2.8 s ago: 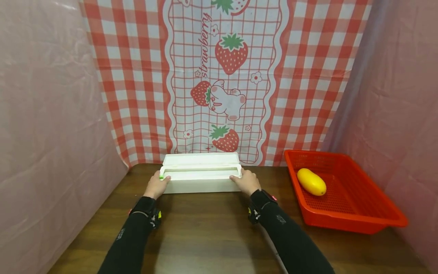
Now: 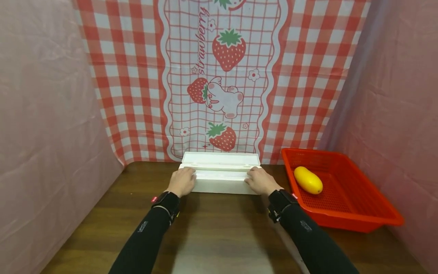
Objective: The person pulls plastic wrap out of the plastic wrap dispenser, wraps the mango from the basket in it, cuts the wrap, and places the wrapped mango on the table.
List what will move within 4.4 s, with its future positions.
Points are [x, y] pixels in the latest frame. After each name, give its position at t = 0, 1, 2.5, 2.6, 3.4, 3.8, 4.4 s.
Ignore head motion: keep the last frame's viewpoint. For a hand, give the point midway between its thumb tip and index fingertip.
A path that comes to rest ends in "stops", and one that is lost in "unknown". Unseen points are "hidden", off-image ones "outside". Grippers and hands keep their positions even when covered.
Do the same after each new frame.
right hand: [251, 181] [249, 176] [252, 171] [252, 170] [254, 170] [254, 169] [253, 167]

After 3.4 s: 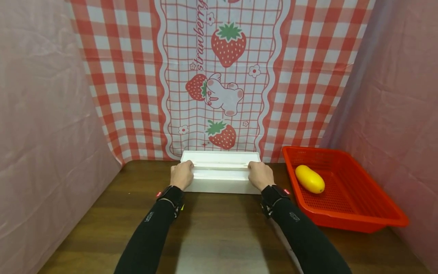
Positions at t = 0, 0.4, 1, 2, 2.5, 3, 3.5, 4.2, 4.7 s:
left hand: [197, 167] [196, 167] [195, 164] [194, 159] [194, 158] [193, 156] [192, 153] [192, 150] [191, 148]
right hand: [254, 169] [254, 168] [254, 166] [254, 160] [255, 159] [255, 158] [255, 155] [256, 153] [257, 151]

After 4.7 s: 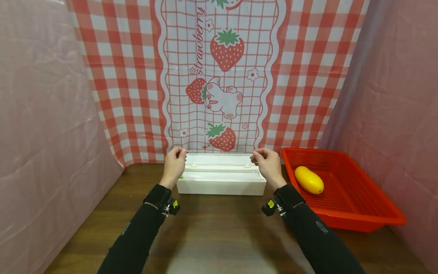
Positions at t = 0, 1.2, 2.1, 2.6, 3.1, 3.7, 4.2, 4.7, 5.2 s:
clear plastic wrap sheet: [220, 163] [220, 161] [220, 158] [220, 157] [220, 156] [219, 155] stops
left hand: [191, 150] [189, 145] [188, 140] [186, 138] [185, 137] [182, 133] [181, 131] [179, 128] [177, 126]
right hand: [256, 153] [259, 148] [262, 143] [262, 142] [263, 140] [264, 138] [266, 135] [268, 133] [269, 131]

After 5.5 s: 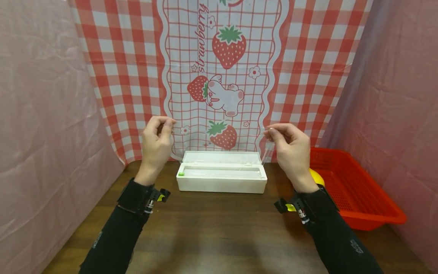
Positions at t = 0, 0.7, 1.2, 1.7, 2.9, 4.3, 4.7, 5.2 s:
clear plastic wrap sheet: [221, 148] [221, 149] [221, 154] [220, 163] [219, 192] [222, 215] [223, 222] [222, 224]
left hand: [178, 122] [174, 126] [173, 138] [172, 149] [185, 174] [191, 227] [191, 236] [189, 247]
right hand: [272, 129] [276, 135] [278, 149] [274, 164] [261, 189] [260, 244] [260, 254] [264, 263]

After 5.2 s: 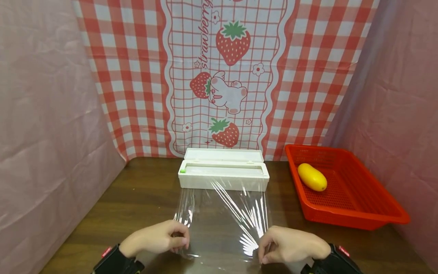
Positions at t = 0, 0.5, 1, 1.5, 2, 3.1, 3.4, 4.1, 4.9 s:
left hand: [191, 244] [189, 252] [189, 256] [188, 260] [188, 266] [189, 265] [189, 267] [198, 261] [208, 255]
right hand: [267, 261] [267, 266] [269, 270] [270, 273] stops

